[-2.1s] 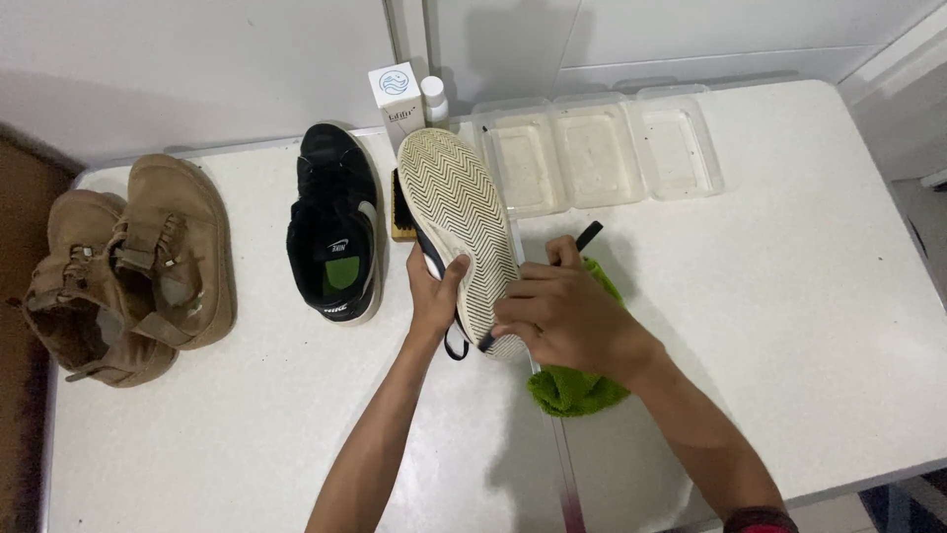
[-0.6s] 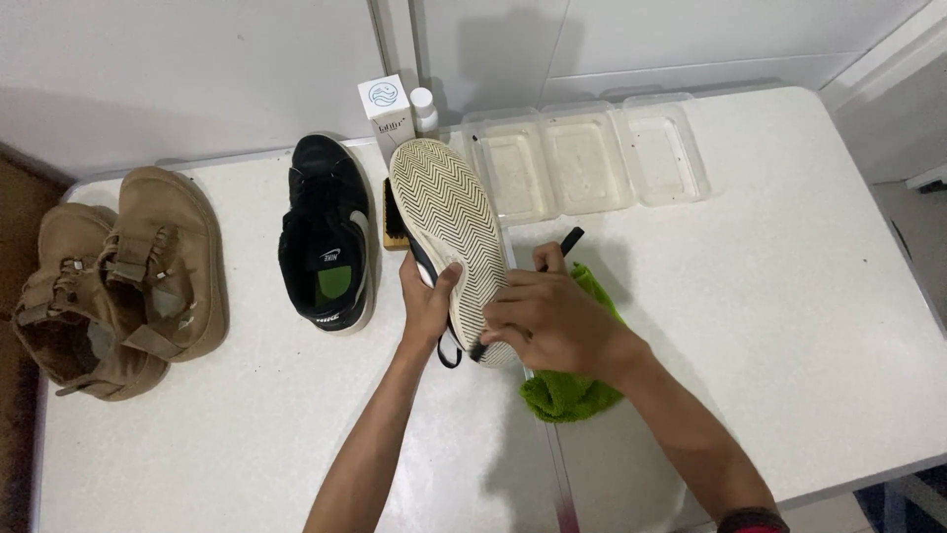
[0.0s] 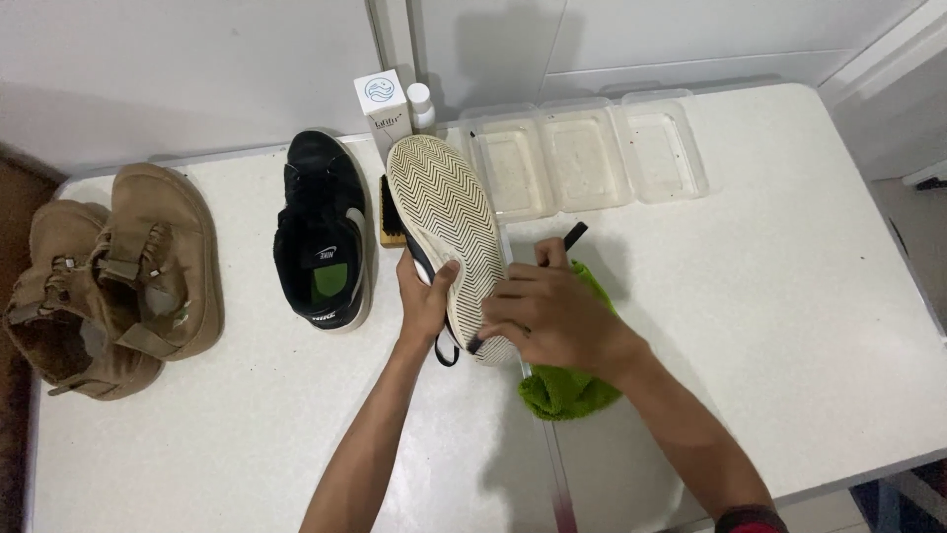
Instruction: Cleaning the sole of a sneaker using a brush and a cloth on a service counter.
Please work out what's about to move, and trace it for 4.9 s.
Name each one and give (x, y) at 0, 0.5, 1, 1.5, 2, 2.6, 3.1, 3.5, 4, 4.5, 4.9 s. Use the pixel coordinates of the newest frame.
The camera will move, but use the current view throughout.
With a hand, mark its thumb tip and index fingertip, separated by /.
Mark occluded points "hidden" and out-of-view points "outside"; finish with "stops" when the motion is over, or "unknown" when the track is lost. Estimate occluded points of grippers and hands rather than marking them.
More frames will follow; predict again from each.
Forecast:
thin black long-handled brush: (527, 287) (536, 292) (565, 291) (576, 224) (577, 215) (579, 215) (579, 214) (578, 214) (558, 285) (551, 292) (579, 274)
right hand: (478, 327)/(499, 330) (484, 337)/(510, 335) (519, 318)/(527, 330) (549, 208)/(545, 206) (562, 219)/(541, 201) (564, 221)/(539, 198) (563, 226)/(539, 199) (557, 222)/(537, 199) (508, 312)/(513, 319) (504, 323)/(518, 335) (537, 311)/(540, 322)

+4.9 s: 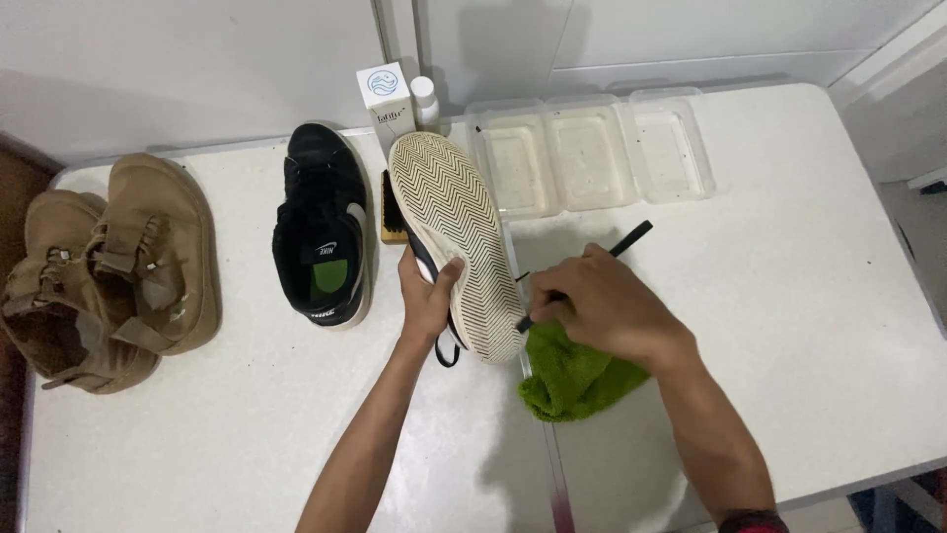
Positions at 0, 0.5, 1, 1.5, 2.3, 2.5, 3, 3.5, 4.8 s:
thin black long-handled brush: (584, 275) (561, 280) (542, 294) (540, 293) (535, 286) (538, 292) (547, 287) (560, 301) (549, 299)
right hand: (540, 311)/(544, 323) (511, 319)/(527, 330) (484, 338)/(517, 342) (485, 334)/(512, 341) (478, 321)/(497, 329) (487, 327)/(510, 341) (493, 322)/(506, 331) (505, 330)/(525, 338) (490, 346)/(514, 336)

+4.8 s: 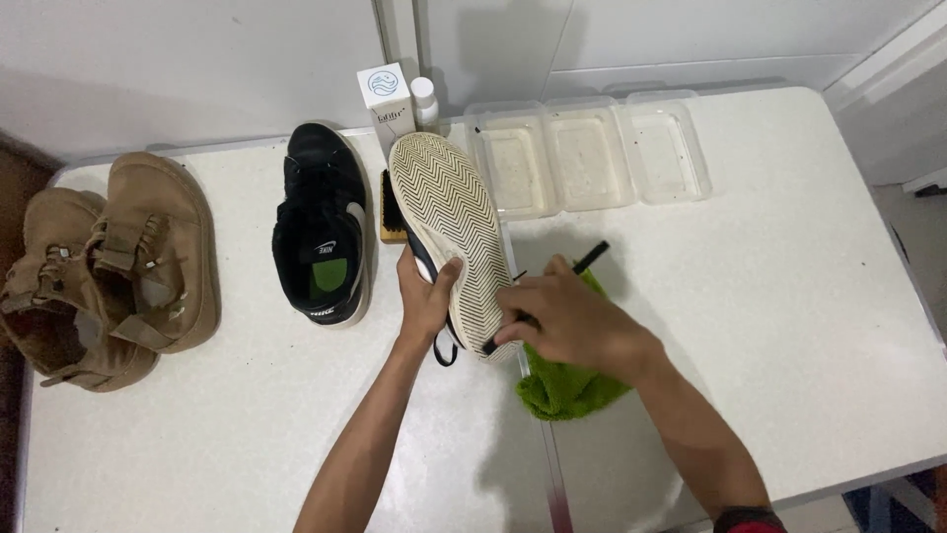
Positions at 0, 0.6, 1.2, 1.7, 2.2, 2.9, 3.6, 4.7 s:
thin black long-handled brush: (546, 298) (537, 297) (550, 288) (529, 287) (526, 298) (528, 281) stops
right hand: (488, 344)/(511, 335) (480, 337)/(506, 343) (496, 325)/(517, 331) (469, 318)/(486, 320) (470, 332)/(482, 333) (467, 321)/(490, 323) (473, 321)/(493, 326) (468, 327)/(497, 333)

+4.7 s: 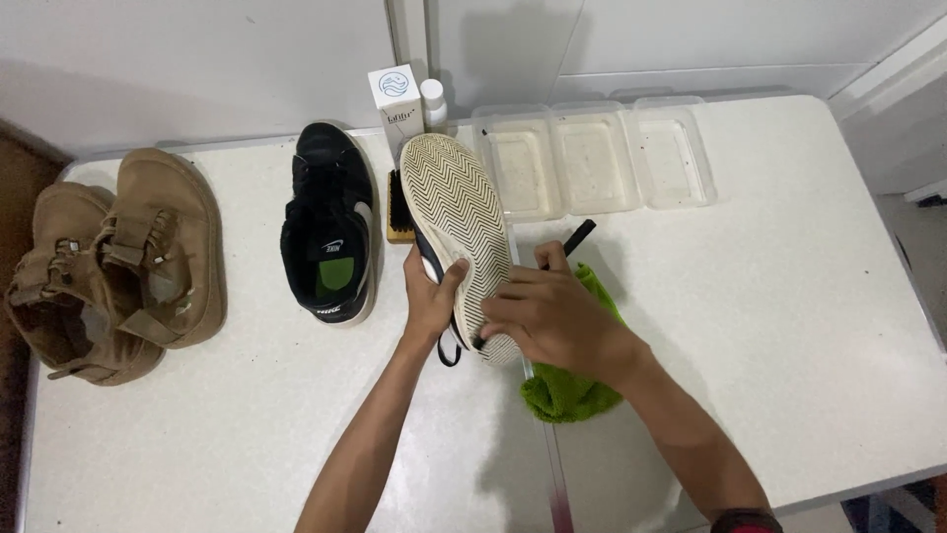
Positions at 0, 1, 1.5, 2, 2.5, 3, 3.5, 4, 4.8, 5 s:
thin black long-handled brush: (534, 284) (573, 280) (566, 289) (581, 284) (571, 294) (574, 291) (568, 296) (570, 293) (575, 288) (587, 277)
right hand: (474, 327)/(503, 334) (524, 306)/(536, 321) (510, 315)/(518, 323) (533, 307)/(529, 317) (521, 323)/(532, 333) (519, 325)/(522, 330) (518, 330)/(525, 334) (516, 327)/(520, 328) (528, 322)/(527, 326) (538, 313)/(544, 318)

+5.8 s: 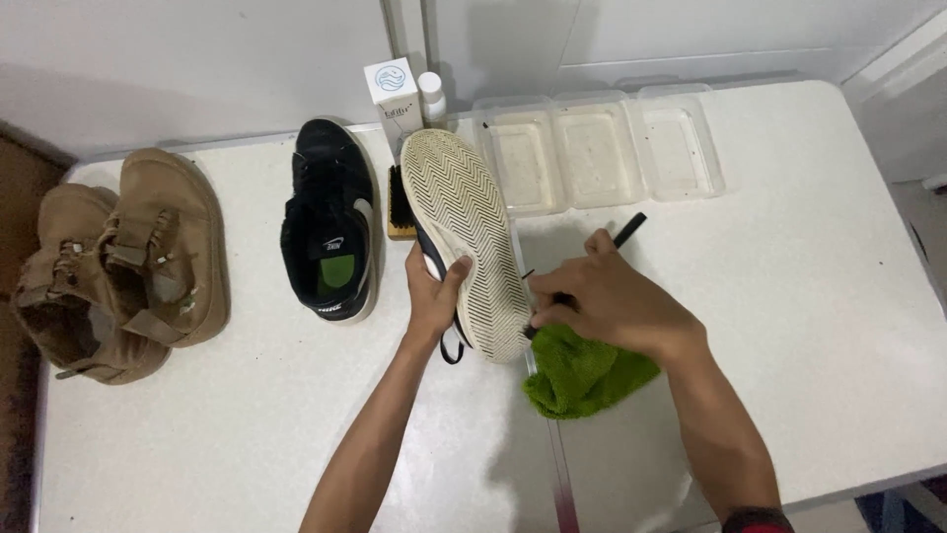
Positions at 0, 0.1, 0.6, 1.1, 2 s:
thin black long-handled brush: (584, 275) (581, 271) (582, 276) (576, 276) (559, 297)
right hand: (526, 322)/(543, 326) (524, 321)/(537, 325) (532, 315)/(531, 322) (518, 314)/(527, 318) (501, 323)/(517, 329)

